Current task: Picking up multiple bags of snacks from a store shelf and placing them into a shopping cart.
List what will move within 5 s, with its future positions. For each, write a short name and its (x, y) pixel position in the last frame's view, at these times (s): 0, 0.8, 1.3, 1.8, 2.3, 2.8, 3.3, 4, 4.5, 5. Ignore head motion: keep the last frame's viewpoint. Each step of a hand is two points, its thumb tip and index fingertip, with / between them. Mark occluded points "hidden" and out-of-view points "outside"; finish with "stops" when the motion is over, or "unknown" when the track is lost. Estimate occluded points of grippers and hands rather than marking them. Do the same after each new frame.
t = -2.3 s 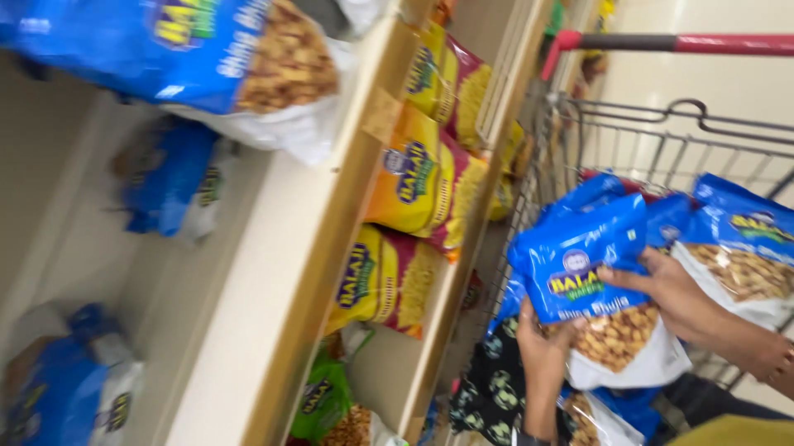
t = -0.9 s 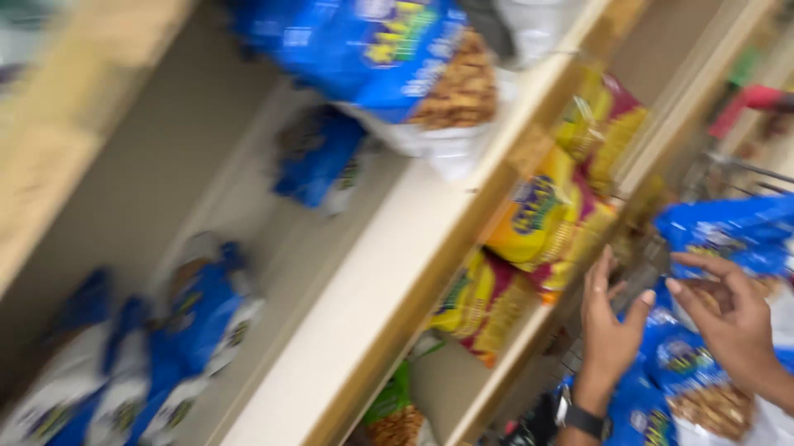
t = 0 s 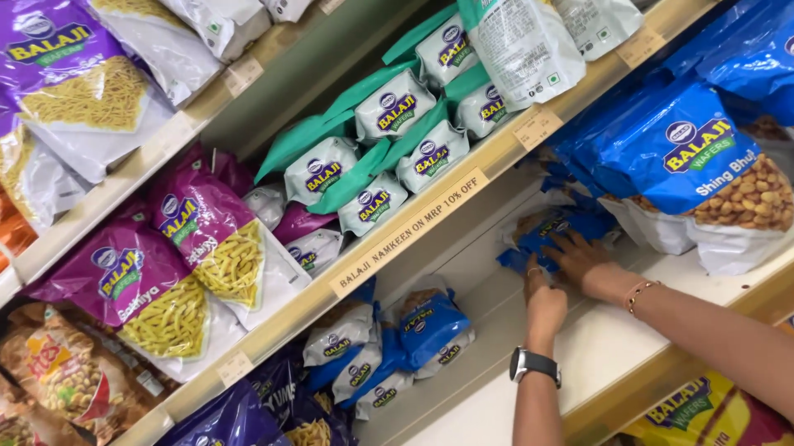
blue Balaji Shing Bhujia bag: (552, 232) (539, 234) (531, 244) (543, 251) (535, 330) outside outside outside outside outside
left hand: (553, 286)/(529, 255) (548, 296)/(511, 272) (549, 280)/(528, 269) (595, 304)/(506, 250) (558, 375)/(514, 357) outside outside outside outside outside
right hand: (556, 278)/(540, 248) (546, 271)/(529, 253) (527, 284)/(513, 271) (542, 225)/(543, 221) (572, 240)/(554, 244) outside/(668, 415) outside outside outside outside

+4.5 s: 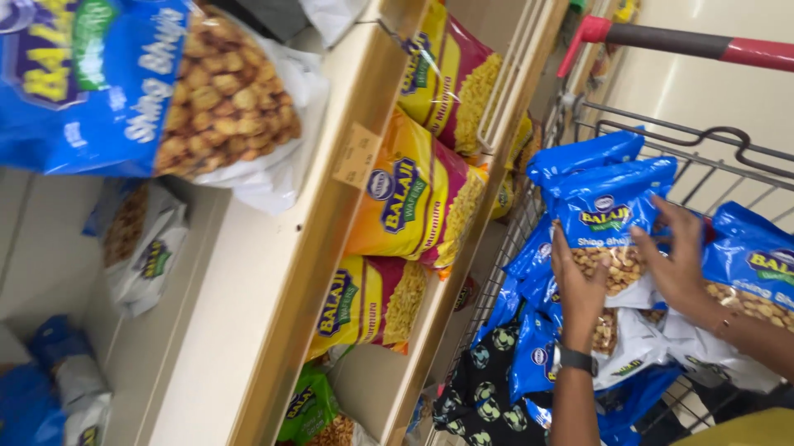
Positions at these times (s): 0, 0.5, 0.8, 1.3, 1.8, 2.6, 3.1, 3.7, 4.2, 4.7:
blue Balaji Shing Bhujia bag: (610, 232) (605, 194) stops
blue Balaji Shing Bhujia bag: (139, 244) (139, 244) (139, 244) (139, 244) (115, 275) (189, 372) (173, 413) outside (594, 384) (641, 245)
left hand: (608, 259)/(555, 226) (484, 314)/(417, 298) (250, 404)/(157, 416) (195, 314)/(145, 304) (160, 326)/(148, 310) (168, 439)/(156, 424) outside outside (579, 393)/(498, 350) (615, 250)/(560, 209)
right hand: (631, 237)/(652, 203) (501, 297)/(499, 254) (256, 406)/(181, 405) (176, 309)/(127, 306) (137, 296)/(133, 289) (168, 358)/(162, 290) (189, 409)/(141, 325) outside/(100, 416) (593, 356)/(594, 295) (645, 232)/(661, 202)

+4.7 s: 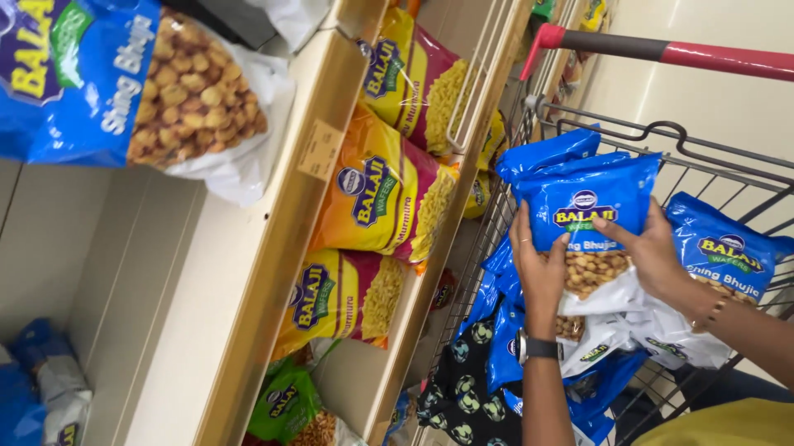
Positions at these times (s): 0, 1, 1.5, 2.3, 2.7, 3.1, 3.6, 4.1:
blue Balaji Shing Bhujia bag: (15, 403) (15, 403) (15, 403) (15, 403) (41, 434) (55, 429) (66, 409) (55, 420)
left hand: (571, 241)/(520, 203) (531, 274)/(475, 250) outside (147, 432)/outside (137, 437)/(71, 442) outside outside/(94, 435) (142, 445)/(110, 425)
right hand: (600, 224)/(616, 196) (595, 234)/(633, 191) outside (120, 397)/(53, 415) (117, 384)/(80, 395) (85, 363)/(105, 338) (93, 337)/(128, 292) (105, 380)/(102, 298)

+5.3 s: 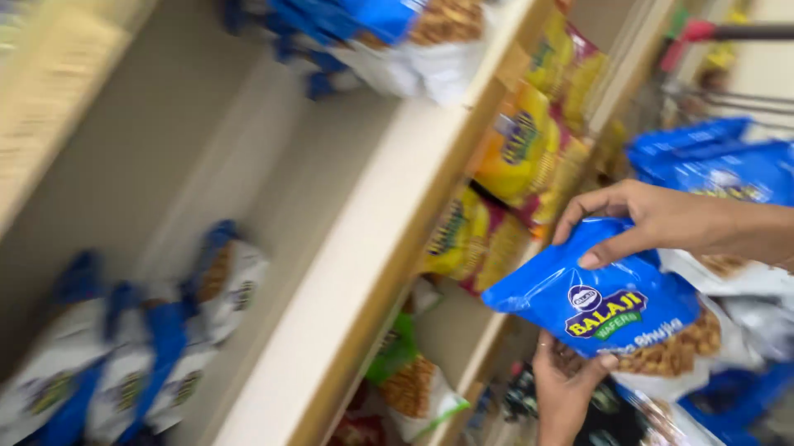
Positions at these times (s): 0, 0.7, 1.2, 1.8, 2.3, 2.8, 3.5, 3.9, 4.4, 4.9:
blue Balaji Shing Bhujia bag: (620, 316) (731, 256) (783, 179) (786, 144) (776, 161) hidden hidden hidden hidden hidden
blue Balaji Shing Bhujia bag: (226, 280) (226, 280) (226, 280) (226, 280) (226, 280) (226, 280) (267, 266) (261, 267) (258, 267) (276, 282)
left hand: (611, 357)/(574, 312) (672, 275)/(674, 280) (733, 189)/(719, 191) (751, 185)/(699, 166) (616, 245)/(570, 229) (373, 326)/(313, 332) (325, 291)/(280, 278) (308, 297)/(309, 294) (301, 299)/(276, 284) (241, 301)/(253, 307)
right hand: (578, 266)/(557, 240) (754, 210)/(750, 188) (793, 135)/outside (785, 187)/outside (626, 245)/(628, 188) (394, 328)/(339, 299) (316, 284)/(278, 270) (306, 275)/(302, 271) (294, 268)/(286, 263) (316, 271)/(296, 264)

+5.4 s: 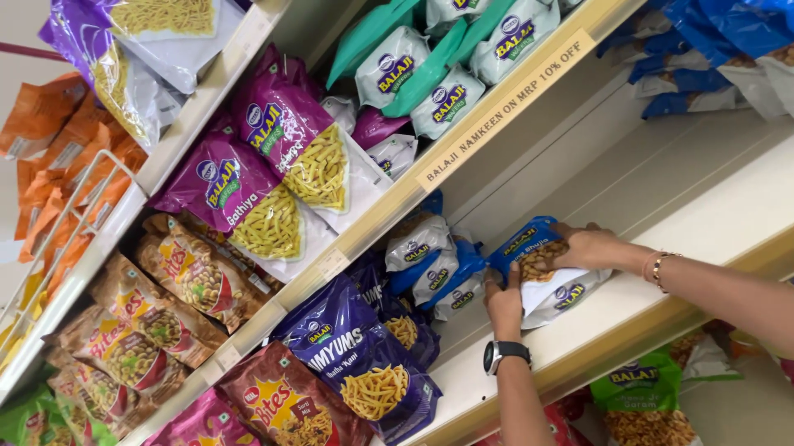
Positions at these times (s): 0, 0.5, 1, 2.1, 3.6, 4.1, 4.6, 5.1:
blue Balaji Shing Bhujia bag: (546, 266) (527, 253) (522, 251) (590, 290) outside outside stops
left hand: (513, 265)/(491, 266) (516, 263)/(470, 243) (495, 262)/(481, 246) (574, 327)/(538, 292) outside outside (604, 379)/(548, 348) (430, 277)/(402, 274)
right hand: (545, 267)/(554, 224) (535, 274)/(527, 192) (535, 256)/(532, 207) (624, 271)/(601, 216) outside outside (706, 402)/(688, 341) (473, 261)/(480, 250)

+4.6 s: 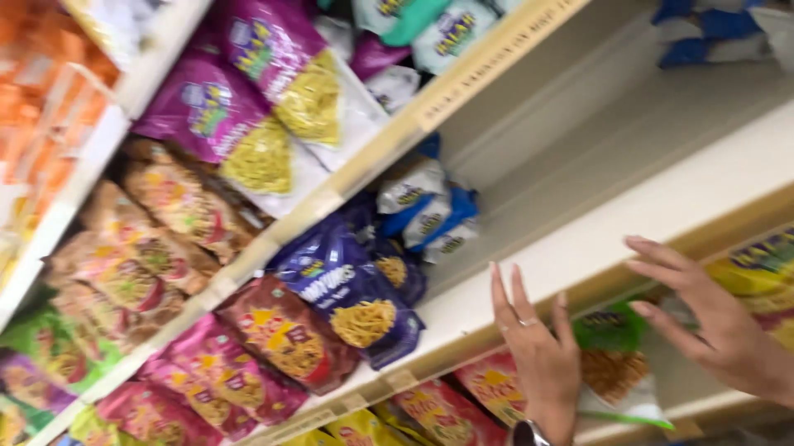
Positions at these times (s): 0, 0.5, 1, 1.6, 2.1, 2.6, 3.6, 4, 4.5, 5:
blue Balaji Shing Bhujia bag: (411, 186) (411, 186) (394, 156) (408, 150) (467, 190) (650, 294) outside outside outside outside
left hand: (558, 297)/(511, 268) (406, 210)/(379, 209) (404, 181)/(361, 184) (384, 182)/(372, 181) (415, 182)/(410, 173) (554, 250)/(551, 240) outside outside outside outside/(791, 385)
right hand: (645, 314)/(638, 260) (450, 197)/(458, 188) (415, 127)/(427, 142) (418, 130)/(436, 119) (499, 202)/(498, 136) (667, 297)/(687, 209) outside outside outside outside

